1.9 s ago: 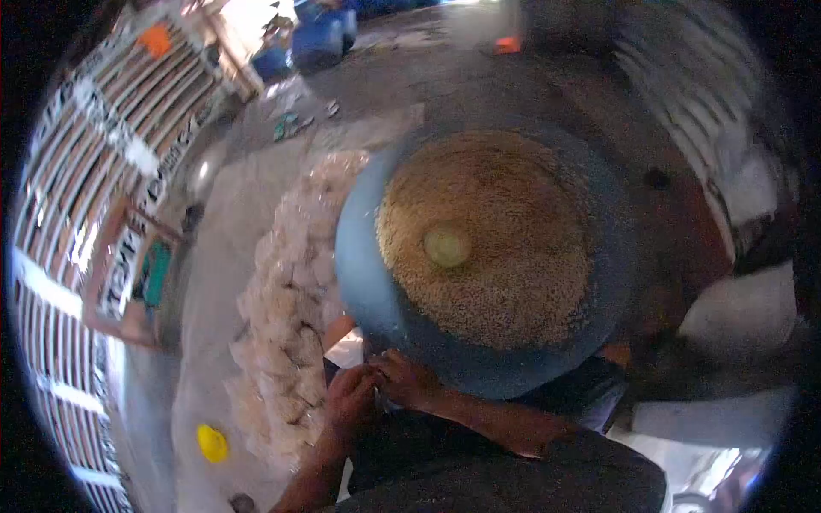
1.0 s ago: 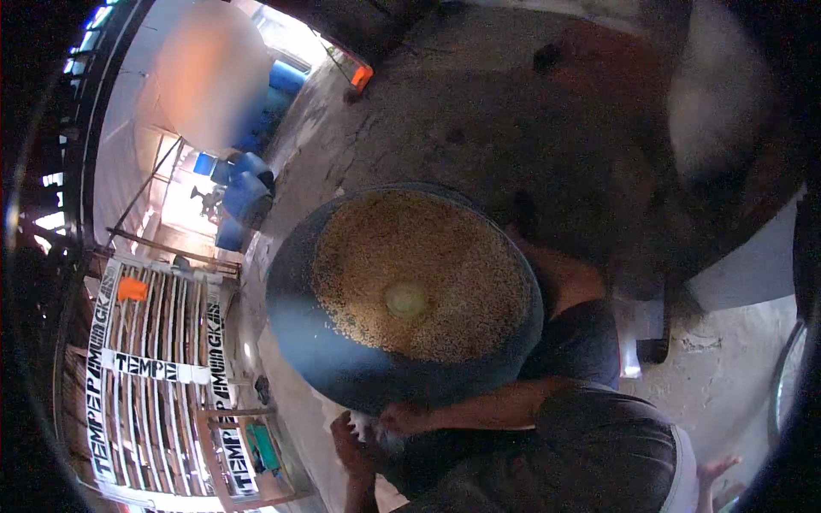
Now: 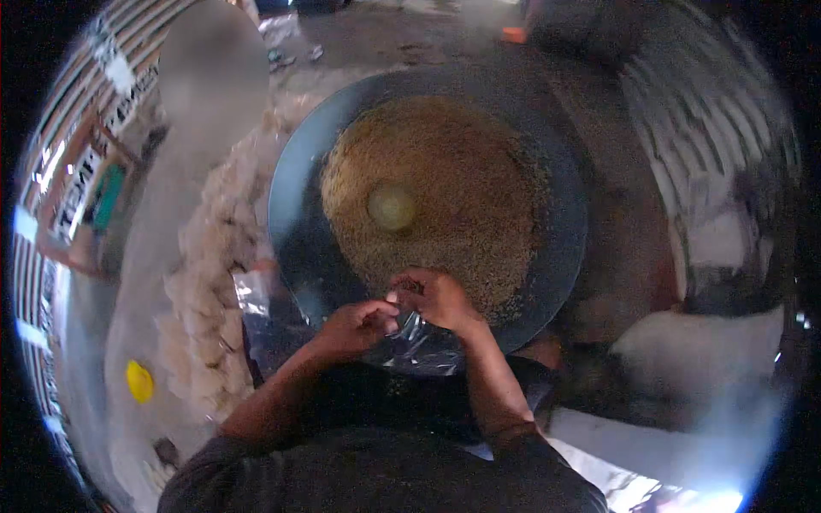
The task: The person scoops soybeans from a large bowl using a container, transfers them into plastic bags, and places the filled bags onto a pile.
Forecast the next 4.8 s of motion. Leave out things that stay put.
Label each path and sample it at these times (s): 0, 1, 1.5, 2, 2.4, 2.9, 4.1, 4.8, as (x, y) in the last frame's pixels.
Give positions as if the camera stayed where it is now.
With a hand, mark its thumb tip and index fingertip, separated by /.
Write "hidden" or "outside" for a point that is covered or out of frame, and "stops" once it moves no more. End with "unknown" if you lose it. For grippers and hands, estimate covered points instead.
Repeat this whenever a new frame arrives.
pale green scoop bowl: (391, 205) (415, 240) (388, 261) (434, 280) (432, 285) (491, 343) (394, 252) (394, 252)
clear plastic bag: (410, 328) (365, 286) (328, 305) (354, 298) (387, 309) (419, 315) (433, 316) (383, 232)
left hand: (390, 316)/(392, 322) (357, 310)/(361, 308) (330, 304)/(336, 302) (353, 291)/(355, 294) (417, 290)/(423, 279) (421, 307)/(427, 309) (410, 311)/(411, 302) (381, 253)/(364, 223)
right hand: (392, 296)/(396, 281) (407, 222)/(426, 214) (377, 259)/(393, 251) (454, 278)/(452, 280) (450, 290)/(420, 281) (478, 304)/(472, 310) (458, 285)/(467, 264) (420, 254)/(435, 225)

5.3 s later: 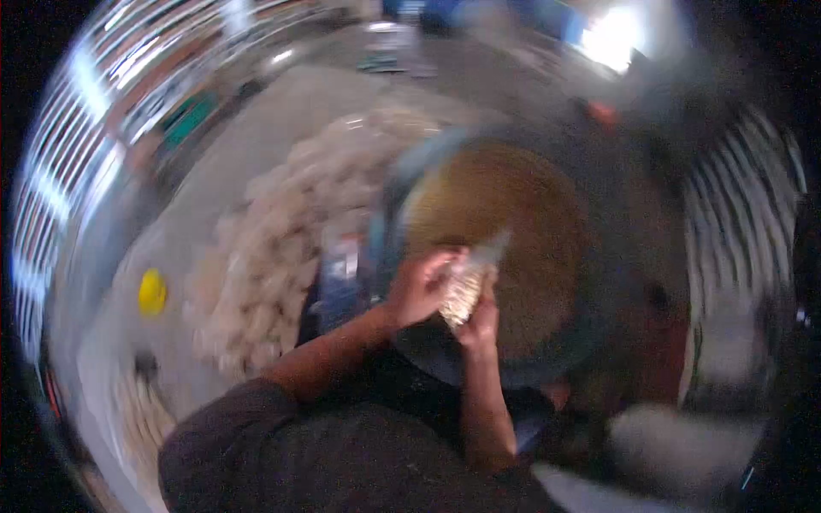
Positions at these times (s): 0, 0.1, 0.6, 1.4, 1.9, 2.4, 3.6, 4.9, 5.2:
pale green scoop bowl: (457, 271) (457, 271) (457, 271) (457, 271) (457, 271) (457, 271) (438, 296) (502, 370) (501, 355)
clear plastic bag: (467, 285) (428, 265) (214, 255) hidden hidden hidden hidden hidden hidden
clear plastic bag: hidden hidden hidden (355, 280) (418, 286) (451, 320) (429, 302) (460, 337) (483, 334)
left hand: (458, 273)/(461, 252) (417, 265)/(415, 239) (209, 232)/(207, 230) (354, 256)/(352, 234) (432, 248)/(440, 265) (447, 295)/(438, 298) (400, 314)/(406, 306) (486, 314)/(491, 318) (478, 318)/(484, 316)
right hand: (496, 271)/(469, 256) (472, 259)/(436, 247) (484, 321)/(491, 315) (363, 291)/(364, 282) (449, 286)/(439, 274) (458, 285)/(462, 271) (449, 292)/(456, 284) (516, 333)/(502, 334) (496, 312)/(501, 322)

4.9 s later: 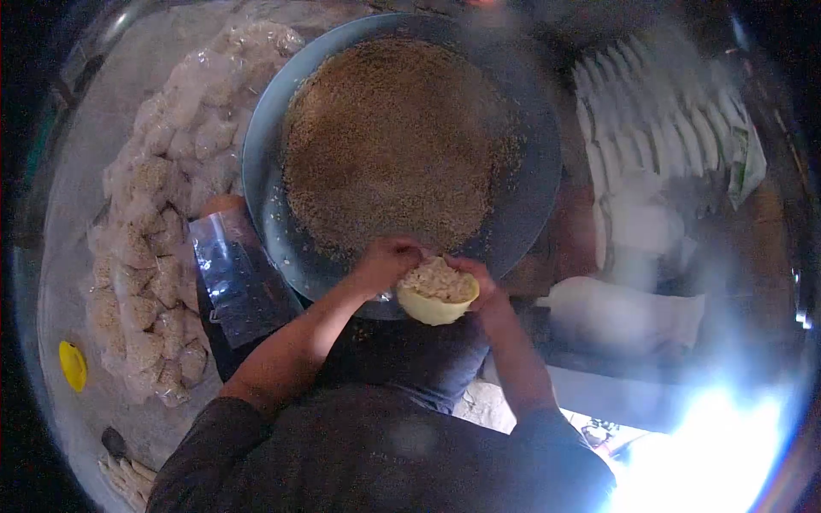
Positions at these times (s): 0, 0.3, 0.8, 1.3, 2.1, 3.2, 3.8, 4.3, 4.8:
pale green scoop bowl: (436, 292) (432, 280) (429, 268) (332, 184) stops
clear plastic bag: (395, 285) (410, 265) (397, 269) (404, 267) (434, 167) (81, 272) hidden hidden hidden
clear plastic bag: hidden hidden hidden hidden hidden hidden (218, 271) (252, 273) (354, 261)
left hand: (417, 251)/(423, 253) (400, 249)/(405, 244) (388, 249)/(390, 241) (389, 245)/(392, 248) (426, 145)/(429, 141) (74, 268)/(71, 273) (204, 277)/(181, 251) (235, 283)/(205, 248) (340, 246)/(343, 251)
right hand: (449, 258)/(431, 260) (424, 242)/(429, 248) (409, 237)/(420, 234) (408, 255)/(417, 240) (454, 167)/(458, 153) (288, 218)/(297, 199) (311, 265)/(320, 255) (292, 266)/(289, 256) (365, 245)/(354, 220)

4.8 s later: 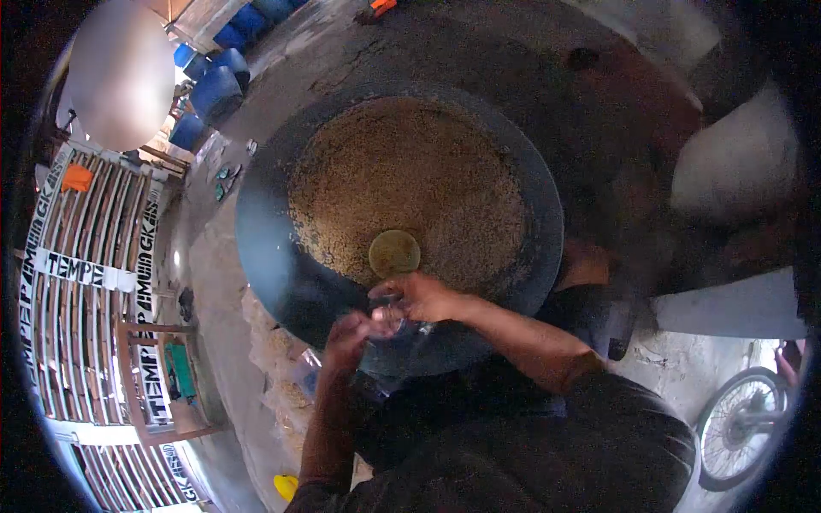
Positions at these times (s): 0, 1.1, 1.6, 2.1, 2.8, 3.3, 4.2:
pale green scoop bowl: (394, 254) (395, 281) (435, 277) (439, 326) (464, 305) (459, 270) (407, 238)
clear plastic bag: (390, 327) (376, 335) (361, 359) (411, 342) (444, 308) (440, 303) (409, 324)
left hand: (370, 324)/(378, 324) (376, 349)/(380, 344) (342, 337)/(352, 339) (413, 308)/(422, 295) (433, 304)/(431, 293) (439, 308)/(439, 300) (381, 326)/(377, 323)
right hand: (379, 314)/(373, 295) (393, 270)/(396, 253) (451, 263)/(448, 261) (439, 298)/(420, 306) (439, 281)/(456, 268) (439, 251)/(456, 235) (419, 289)/(416, 279)

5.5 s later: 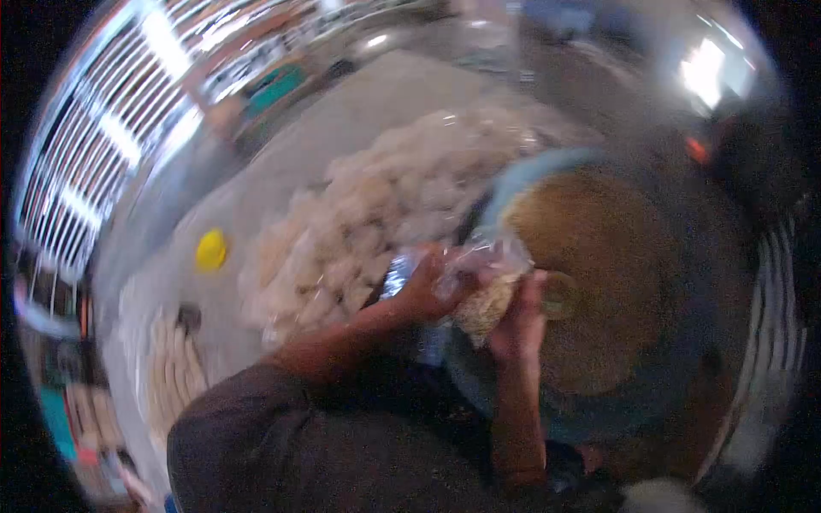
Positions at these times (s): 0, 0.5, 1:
clear plastic bag: (485, 289) (302, 226) (442, 272)
left hand: (489, 280)/(497, 262) (299, 211)/(297, 199) (426, 277)/(406, 255)
right hand: (535, 272)/(505, 252) (520, 344)/(529, 340) (553, 308)/(539, 299)

